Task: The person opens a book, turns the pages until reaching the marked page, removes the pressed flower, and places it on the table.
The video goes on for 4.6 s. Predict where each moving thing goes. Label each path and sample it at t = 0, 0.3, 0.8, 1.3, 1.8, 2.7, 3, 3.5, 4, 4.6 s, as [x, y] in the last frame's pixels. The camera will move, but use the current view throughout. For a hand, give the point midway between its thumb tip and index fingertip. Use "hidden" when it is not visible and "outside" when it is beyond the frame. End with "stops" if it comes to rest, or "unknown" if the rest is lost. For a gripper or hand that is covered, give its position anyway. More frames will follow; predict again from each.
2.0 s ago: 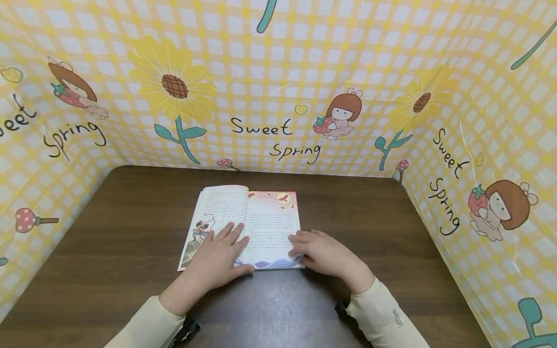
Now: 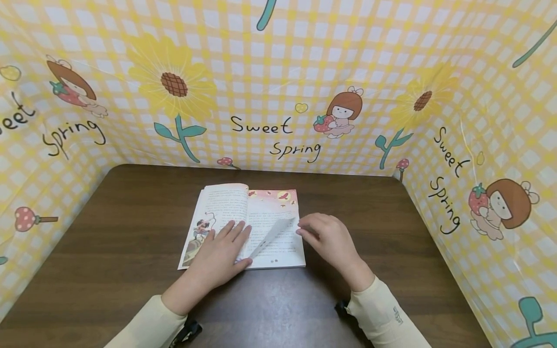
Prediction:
left hand: [243, 242] [240, 231] [238, 230] [243, 239] [240, 243] [237, 241] [239, 243] [242, 249] stops
right hand: [288, 228] [289, 228] [289, 228] [289, 229] [286, 233] [281, 246] [280, 248] [279, 253] [281, 254] [288, 252]

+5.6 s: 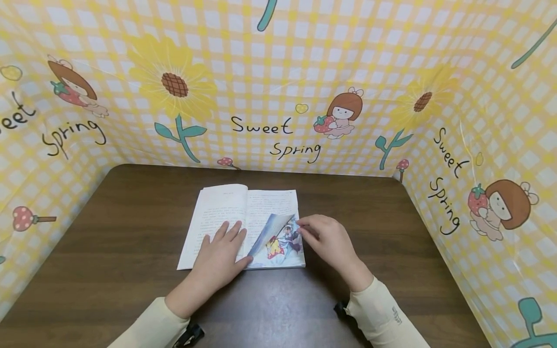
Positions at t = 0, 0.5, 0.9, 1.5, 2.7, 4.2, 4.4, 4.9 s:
left hand: [240, 242] [232, 227] [237, 229] [243, 241] [244, 247] unknown
right hand: [288, 227] [286, 230] [281, 239] [280, 247] [280, 254] [286, 253] [287, 253] [286, 243]

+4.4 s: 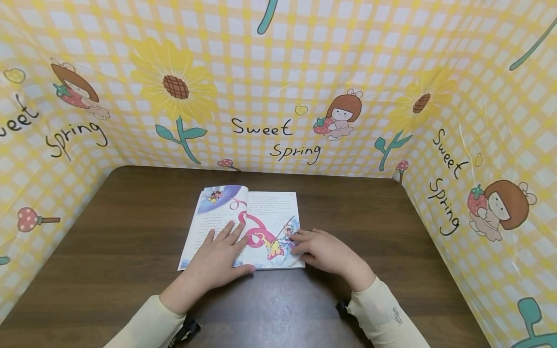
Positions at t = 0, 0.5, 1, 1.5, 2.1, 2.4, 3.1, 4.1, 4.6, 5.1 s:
left hand: [244, 251] [243, 252] [243, 246] [241, 236] [241, 243] [239, 246] [237, 242] [241, 245] [240, 245] unknown
right hand: [287, 253] [286, 244] [286, 237] [292, 225] [290, 227] [289, 230] [281, 249] [279, 254] [279, 255] [283, 255]

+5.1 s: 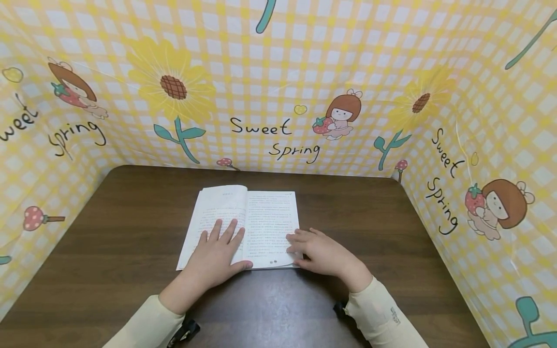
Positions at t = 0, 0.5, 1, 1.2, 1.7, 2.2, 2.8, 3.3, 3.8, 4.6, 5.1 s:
right hand: [283, 255] [286, 254] [285, 248] [284, 242] [283, 235] [290, 223] [288, 227] [287, 229] [285, 232] [278, 248] [276, 253]

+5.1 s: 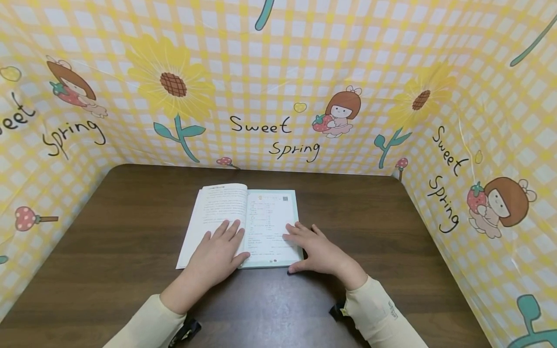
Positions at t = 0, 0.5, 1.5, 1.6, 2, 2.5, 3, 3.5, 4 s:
right hand: [277, 251] [277, 251] [286, 252] [284, 248] [282, 243] [286, 218] [287, 217] [287, 220] [285, 223]

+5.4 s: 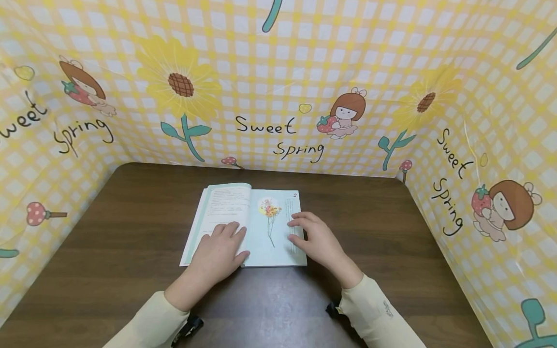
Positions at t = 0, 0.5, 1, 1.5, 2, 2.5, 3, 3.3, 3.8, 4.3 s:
pressed yellow-orange flower sprig: [271, 219] [271, 219] [271, 219] [271, 219] [270, 218] [266, 219] [261, 221] [261, 219] [270, 211] [289, 197]
right hand: [280, 230] [275, 230] [267, 238] [264, 245] [264, 244] [267, 241] [269, 238] [270, 234] [277, 224] [297, 215]

